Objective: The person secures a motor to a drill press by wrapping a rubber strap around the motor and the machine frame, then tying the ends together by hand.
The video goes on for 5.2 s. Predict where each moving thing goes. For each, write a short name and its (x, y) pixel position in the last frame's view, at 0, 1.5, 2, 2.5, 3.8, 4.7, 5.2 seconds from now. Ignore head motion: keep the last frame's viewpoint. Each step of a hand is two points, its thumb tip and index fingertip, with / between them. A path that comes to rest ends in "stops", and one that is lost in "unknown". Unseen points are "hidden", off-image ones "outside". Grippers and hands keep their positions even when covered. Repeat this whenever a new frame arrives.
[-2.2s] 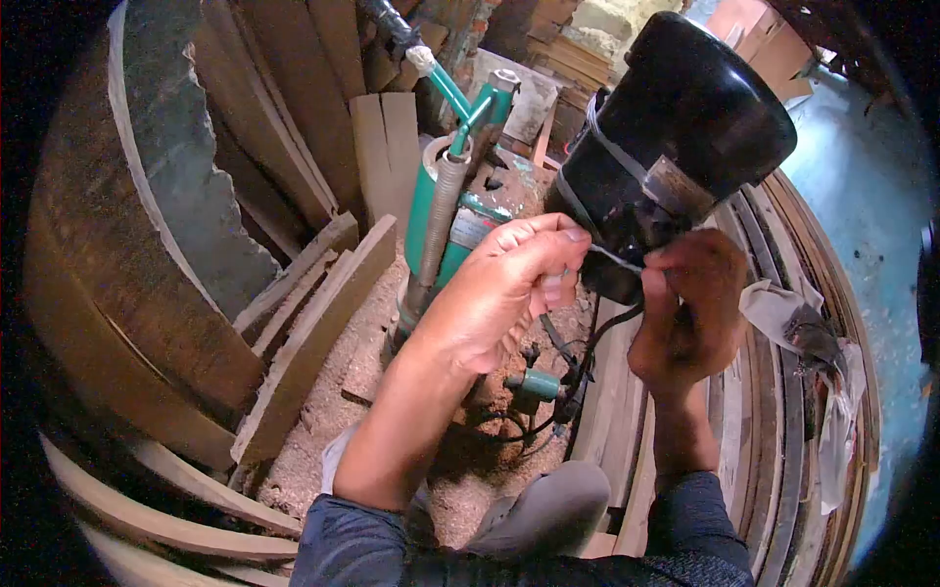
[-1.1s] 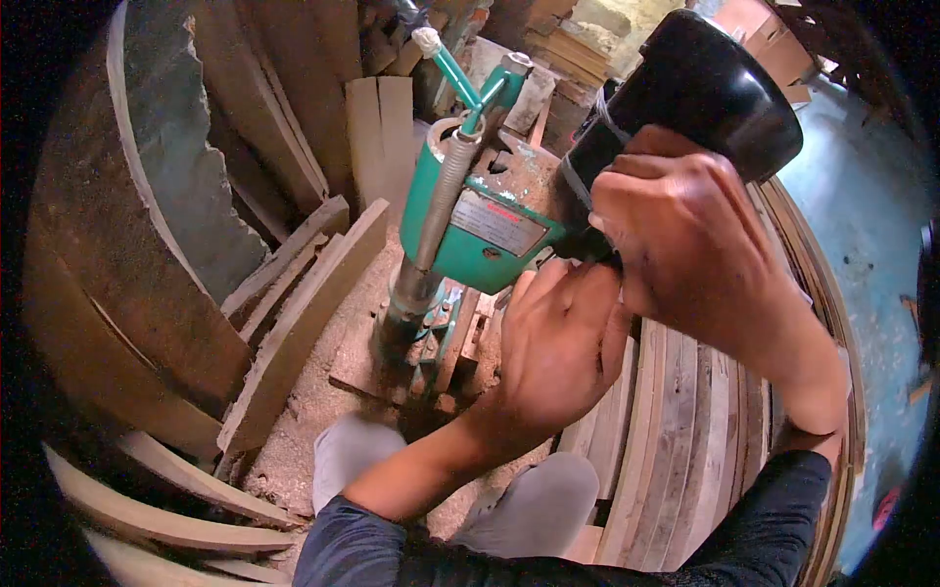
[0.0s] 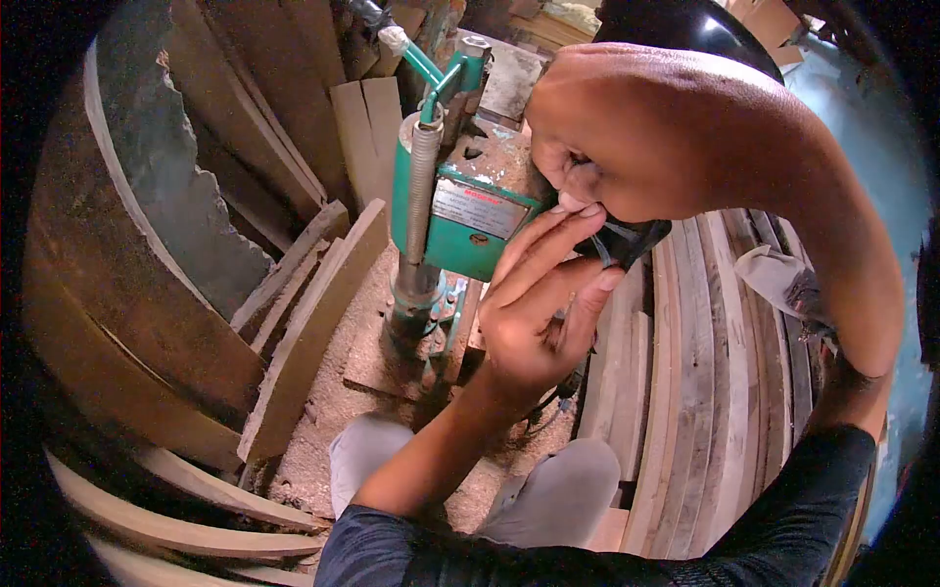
gray rubber strap: (601, 248) (592, 231) (597, 228) (602, 224) (596, 219) (598, 253) (601, 253)
left hand: (608, 276)/(596, 263) (556, 232)/(561, 189) (587, 218)/(569, 189) (591, 206)/(577, 198) (571, 202)/(554, 200) (569, 242)/(572, 255) (573, 239)/(577, 244)
right hand: (591, 187)/(572, 168) (620, 271)/(612, 243) (618, 267)/(618, 243) (625, 267)/(625, 242) (630, 198)/(646, 193) (594, 183)/(557, 141) (573, 150)/(567, 112)

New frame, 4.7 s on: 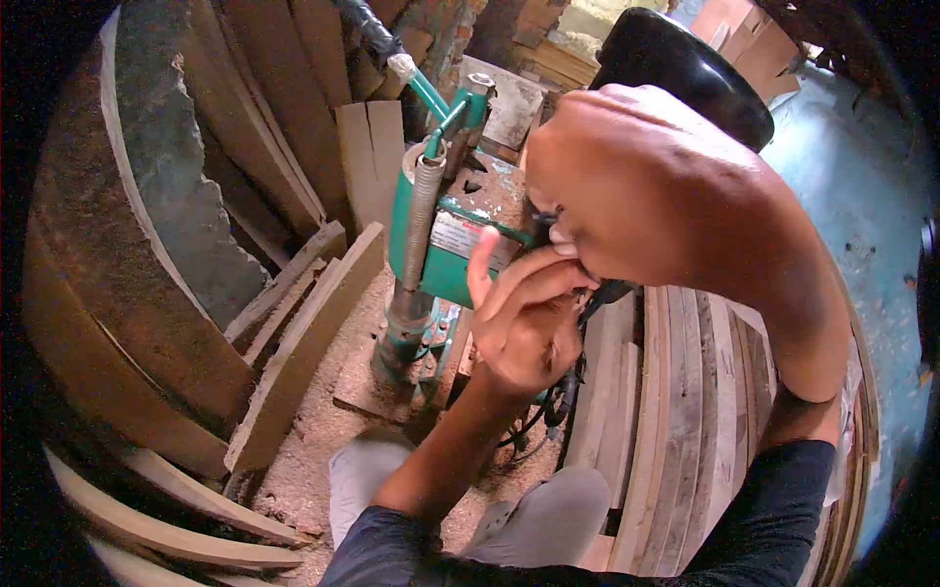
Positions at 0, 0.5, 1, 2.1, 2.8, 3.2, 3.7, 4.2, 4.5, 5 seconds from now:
gray rubber strap: (587, 291) (591, 290) (586, 262) (604, 282) (596, 258) (581, 256) (558, 232) (549, 212) (545, 224) (559, 219)
left hand: (561, 278)/(563, 292) (564, 275)/(568, 282) (573, 261)/(566, 258) (575, 255)/(558, 259) (541, 218)/(520, 225) (519, 209)/(504, 225) (529, 210)/(508, 212) (522, 208)/(517, 206) (537, 176)/(546, 181) (563, 194)/(569, 207)
right hand: (586, 225)/(553, 186) (568, 192)/(564, 157) (592, 296)/(597, 274) (606, 327)/(672, 287) (601, 289)/(635, 250) (588, 284)/(630, 239) (564, 287)/(593, 229) (573, 240)/(567, 225) (572, 254)/(559, 232) (572, 256)/(557, 231)

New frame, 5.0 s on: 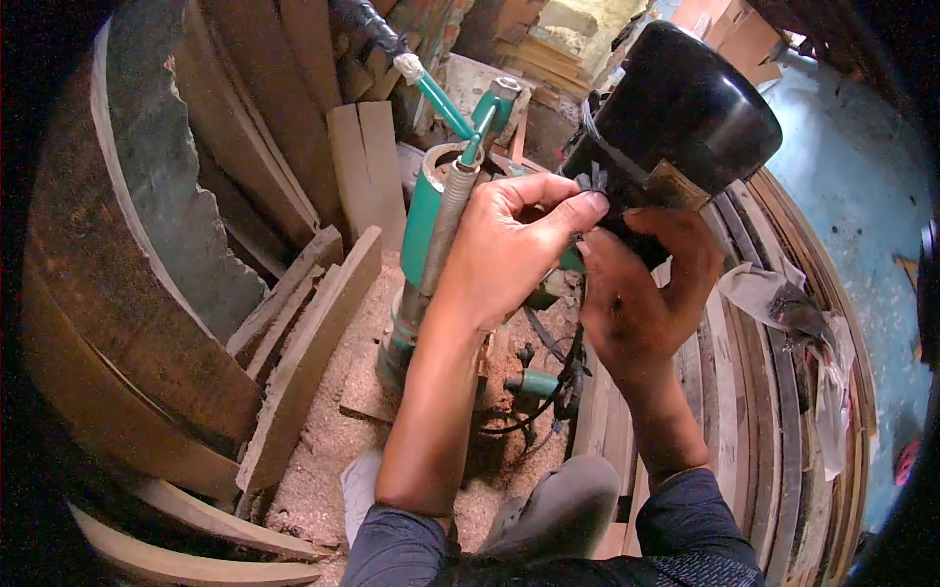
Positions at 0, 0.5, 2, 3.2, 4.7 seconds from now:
gray rubber strap: (590, 223) (583, 222) (586, 204) (586, 214) (589, 223)
left hand: (594, 199)/(595, 210) (569, 200)/(570, 210) (572, 205)/(560, 188) (571, 194)/(563, 178) (590, 240)/(585, 203)
right hand: (602, 257)/(594, 236) (603, 250)/(596, 250) (606, 219)/(609, 211) (611, 243)/(608, 241) (599, 219)/(577, 163)

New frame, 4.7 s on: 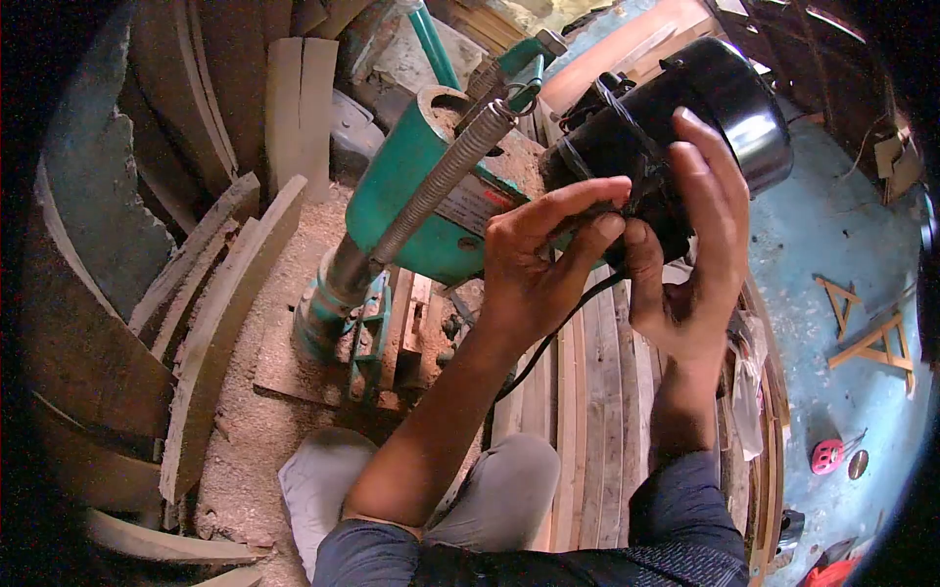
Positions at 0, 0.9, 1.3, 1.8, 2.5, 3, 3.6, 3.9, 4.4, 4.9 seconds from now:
gray rubber strap: (629, 210) (635, 235) (628, 236) (625, 235) (615, 254) (629, 198) (627, 221) stops
left hand: (610, 225)/(613, 187) (627, 190)/(596, 141) (624, 191)/(596, 150) (626, 188)/(596, 135) (630, 196)/(592, 149) (619, 185)/(565, 129) (602, 192)/(609, 140) (603, 183)/(603, 172) (591, 192)/(586, 184) (588, 213)/(580, 236)
right hand: (650, 211)/(657, 151) (682, 280)/(674, 256) (650, 298)/(653, 281) (629, 288)/(628, 270) (653, 276)/(662, 244) (631, 232)/(653, 202) (649, 249)/(645, 235) (641, 259)/(638, 248) (645, 256)/(653, 256) (646, 236)/(660, 237)

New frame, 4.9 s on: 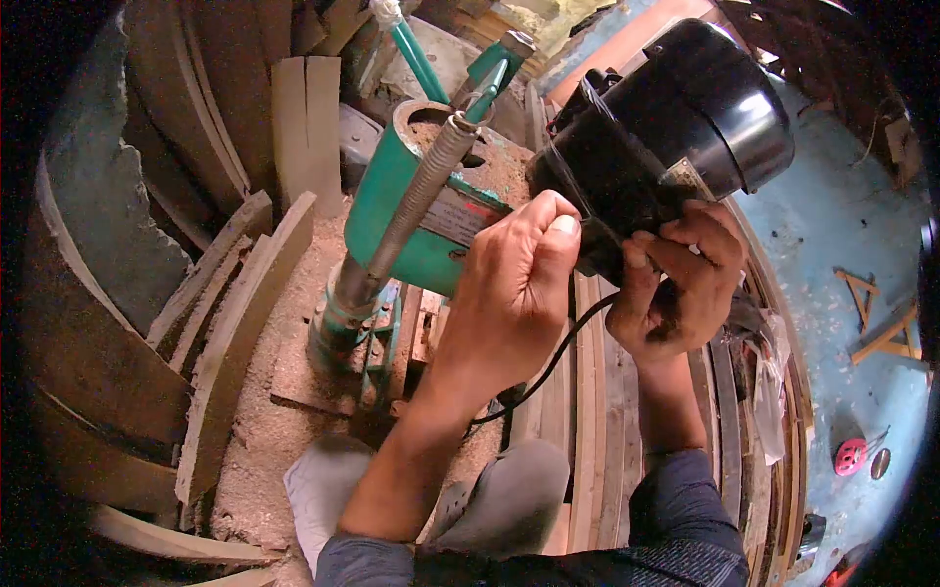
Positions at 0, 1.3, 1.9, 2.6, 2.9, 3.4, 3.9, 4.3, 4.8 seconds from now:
gray rubber strap: (605, 227) (616, 235) (627, 246) (624, 234) (620, 240) (607, 226) (610, 225) (617, 229) (590, 217)
left hand: (568, 220)/(565, 245) (597, 206)/(591, 245) (618, 213)/(583, 255) (615, 215)/(594, 255) (610, 215)/(586, 254) (601, 219)/(585, 246) (602, 218)/(584, 247) (605, 206)/(598, 245) (550, 205)/(573, 213)
right hand: (634, 241)/(649, 240) (661, 261)/(657, 245) (653, 250)/(652, 227) (644, 250)/(649, 209) (644, 252)/(641, 220) (624, 242)/(635, 218) (629, 258)/(629, 231) (642, 256)/(639, 232) (628, 228)/(626, 223)

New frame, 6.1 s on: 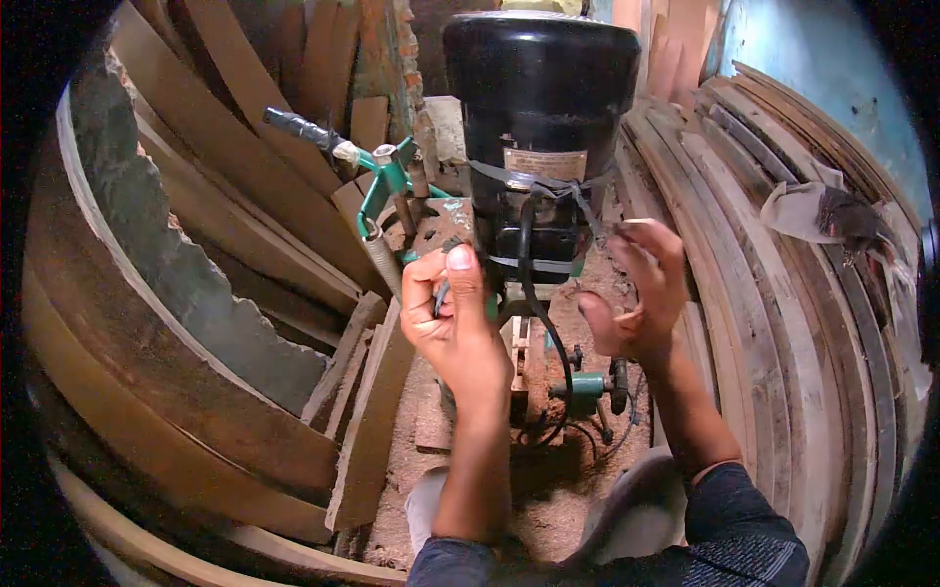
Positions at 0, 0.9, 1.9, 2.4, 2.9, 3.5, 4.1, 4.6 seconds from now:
gray rubber strap: (540, 266) (550, 267) (467, 253) (500, 263) (515, 266) (512, 259) (499, 252) (508, 258)
left hand: (458, 249)/(463, 266) (457, 246)/(448, 260) (434, 243)/(441, 216) (463, 228)/(457, 209) (487, 252)/(493, 273) (479, 237)/(498, 271) (466, 232)/(473, 251) (466, 256)/(491, 266)
right hand: (576, 294)/(614, 238) (620, 236)/(636, 208) (495, 256)/(493, 248) (533, 262)/(539, 267) (531, 264)/(530, 265) (544, 262)/(544, 273) (556, 271)/(544, 267) (545, 270)/(551, 269)

